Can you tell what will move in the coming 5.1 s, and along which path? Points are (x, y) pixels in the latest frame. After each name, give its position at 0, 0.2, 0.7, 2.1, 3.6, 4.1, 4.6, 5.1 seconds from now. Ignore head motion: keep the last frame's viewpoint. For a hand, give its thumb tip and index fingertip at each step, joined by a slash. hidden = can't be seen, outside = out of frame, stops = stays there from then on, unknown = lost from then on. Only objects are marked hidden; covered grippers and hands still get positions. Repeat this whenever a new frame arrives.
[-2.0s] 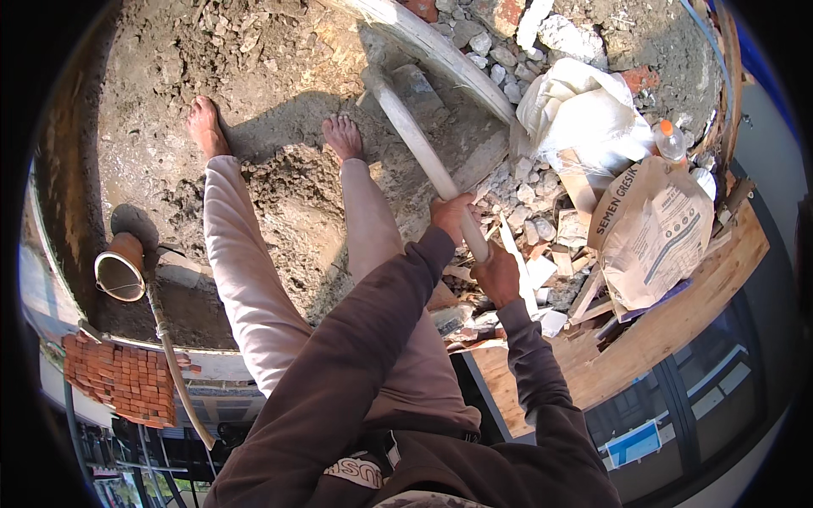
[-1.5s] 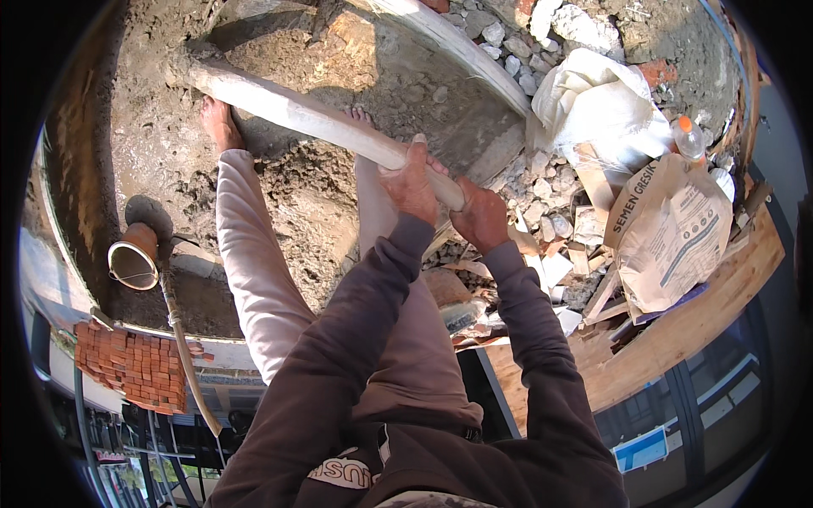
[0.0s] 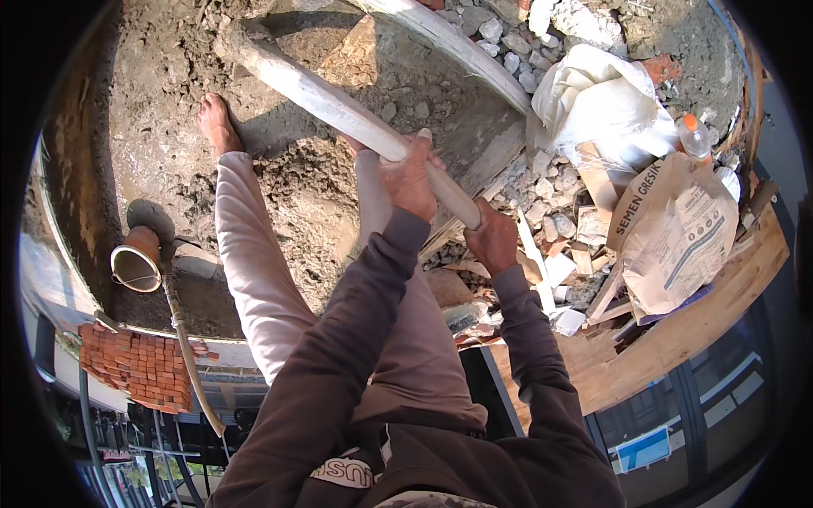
hoe with wooden handle: (337, 112) (434, 132) (354, 125) (413, 144) (415, 142) (409, 134) (431, 148) (421, 141)
left hand: (430, 137)/(422, 142) (483, 169)/(477, 171) (433, 161)/(426, 162) (458, 197)/(453, 193) (474, 202)/(467, 198) (460, 205)/(448, 192) (475, 215)/(469, 213) (473, 211)/(466, 203)
right hand: (473, 225)/(476, 211) (501, 240)/(504, 229) (462, 234)/(466, 221) (471, 260)/(477, 247) (482, 256)/(489, 244) (462, 262)/(470, 252) (473, 272)/(479, 259) (478, 266)/(482, 254)

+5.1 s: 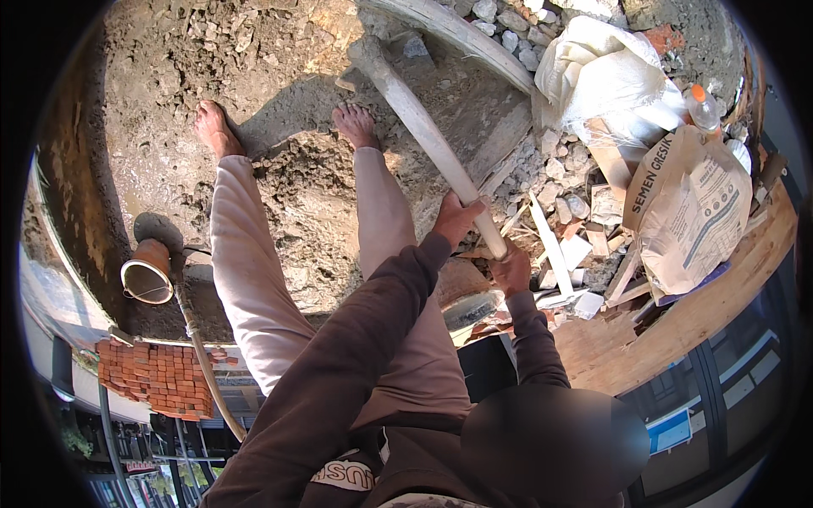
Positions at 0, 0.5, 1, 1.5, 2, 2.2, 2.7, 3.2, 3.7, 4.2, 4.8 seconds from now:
hoe with wooden handle: (426, 133) (391, 160) (209, 317) (172, 264) (164, 271) (157, 275) (115, 222) (68, 179) hidden hidden (260, 202)
left hand: (484, 202)/(476, 194) (438, 184)/(442, 187) (102, 253)/(115, 258) (86, 318)/(95, 317) (94, 328)/(97, 318) (87, 335)/(93, 338) (69, 327)/(72, 328) unknown
right hand: (493, 259)/(496, 246) (492, 282)/(497, 265) (471, 345)/(476, 330) (396, 388)/(395, 376) (374, 363)/(370, 348) (384, 317)/(378, 304) (418, 262)/(420, 245) (460, 428)/(539, 380) (200, 469)/(201, 463) (156, 441)/(166, 428) (83, 347)/(99, 325)

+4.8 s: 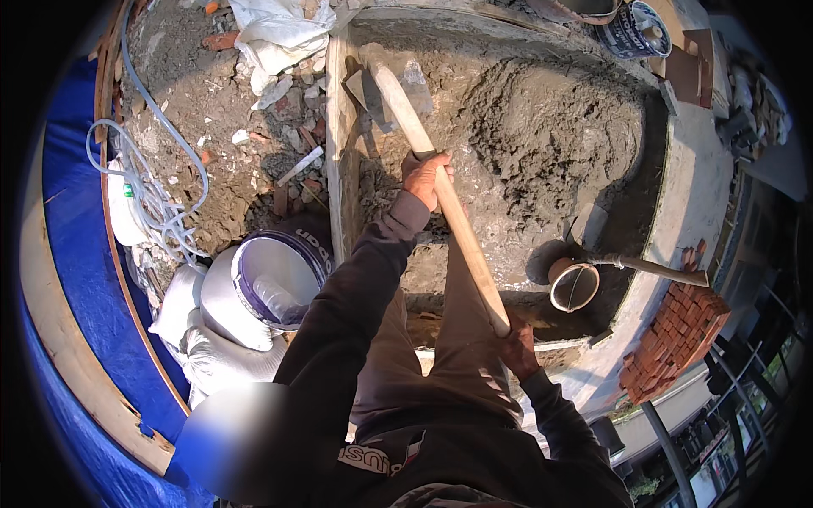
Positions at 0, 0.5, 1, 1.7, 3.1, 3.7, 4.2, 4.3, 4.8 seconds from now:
hoe with wooden handle: (438, 178) (397, 136) (392, 165) (423, 135) (403, 194) (418, 194) (403, 167) (407, 140) (391, 191)
left hand: (448, 151)/(444, 154) (410, 161)/(401, 154) (411, 181)/(402, 179) (441, 160)/(432, 153) (420, 228)/(411, 222) (426, 220)/(422, 214) (416, 196)/(408, 192) (422, 169)/(414, 169) (404, 219)/(397, 216)
right hand: (489, 334)/(493, 315) (381, 242)/(382, 228) (384, 286)/(389, 280) (408, 250)/(411, 237) (389, 330)/(396, 322) (380, 322)/(385, 319) (381, 307)/(384, 299) (383, 271)/(387, 263) (375, 321)/(384, 318)

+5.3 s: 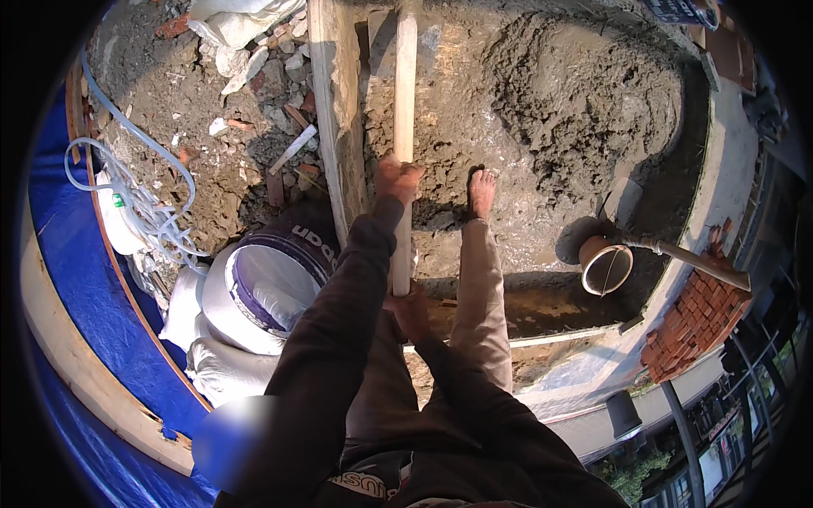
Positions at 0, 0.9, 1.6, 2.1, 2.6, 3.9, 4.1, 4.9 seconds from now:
hoe with wooden handle: (404, 133) (422, 206) (436, 243) (357, 349) (290, 266) (358, 295) (450, 255) (468, 229)
left hand: (417, 166)/(407, 164) (440, 225)/(436, 229) (451, 202)/(451, 203) (395, 189)/(404, 182) (245, 240)/(262, 235) (357, 355)/(362, 336) (461, 263)/(461, 256) (459, 272)/(453, 270)
right hand: (383, 300)/(389, 293) (430, 355)/(437, 348) (462, 386)/(462, 353) unknown

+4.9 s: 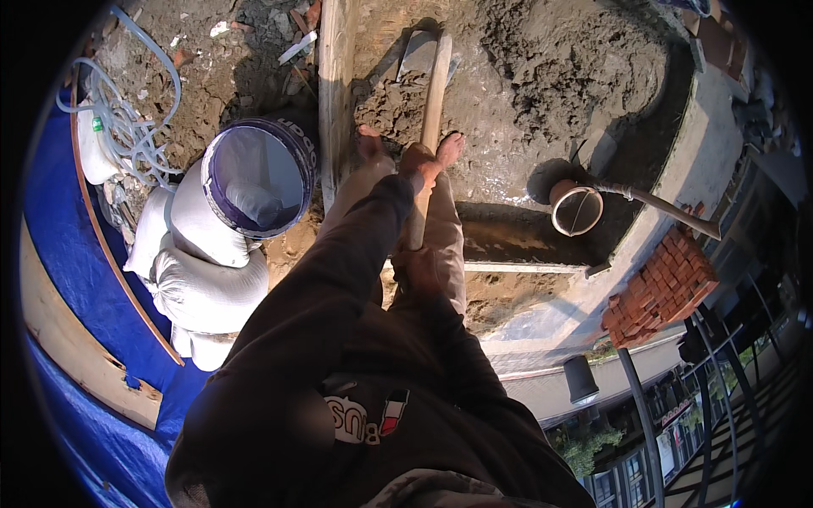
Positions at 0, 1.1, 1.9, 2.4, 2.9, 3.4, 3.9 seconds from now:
hoe with wooden handle: (432, 127) (416, 163) (267, 182) (249, 176) (319, 183) (423, 139) (362, 106)
left hand: (422, 171)/(416, 170) (443, 152)/(439, 149) (229, 134)/(241, 135) (217, 155)/(216, 161) (307, 167)/(312, 169) (444, 122)/(440, 126) (371, 136)/(368, 135)
right hand: (390, 254)/(386, 261) (419, 299)/(418, 273) (526, 389)/(520, 341) (462, 259)/(458, 231) (484, 315)/(488, 302) (451, 334)/(460, 320) (341, 213)/(346, 208)

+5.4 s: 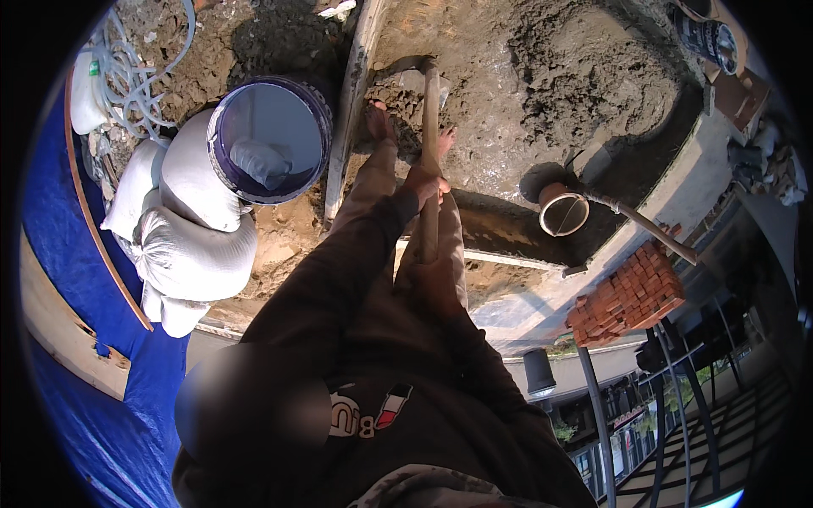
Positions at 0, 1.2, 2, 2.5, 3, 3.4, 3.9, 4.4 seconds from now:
hoe with wooden handle: (431, 152) (360, 124) (466, 124) (460, 30) (433, 62) (457, 59) outside outside
left hand: (450, 186)/(445, 186) (345, 96)/(347, 96) (494, 119)/(489, 117) (469, 100)/(455, 97) (438, 150)/(427, 139) (460, 163)/(450, 148) (311, 223)/(313, 210) (301, 261)/(300, 256)
right hand: (410, 270)/(418, 261) (507, 293)/(508, 268) (479, 308)/(486, 294) (428, 154)/(433, 139) (410, 188)/(410, 190) (427, 195)/(430, 192) (593, 53)/(602, 49) (594, 47)/(606, 45)

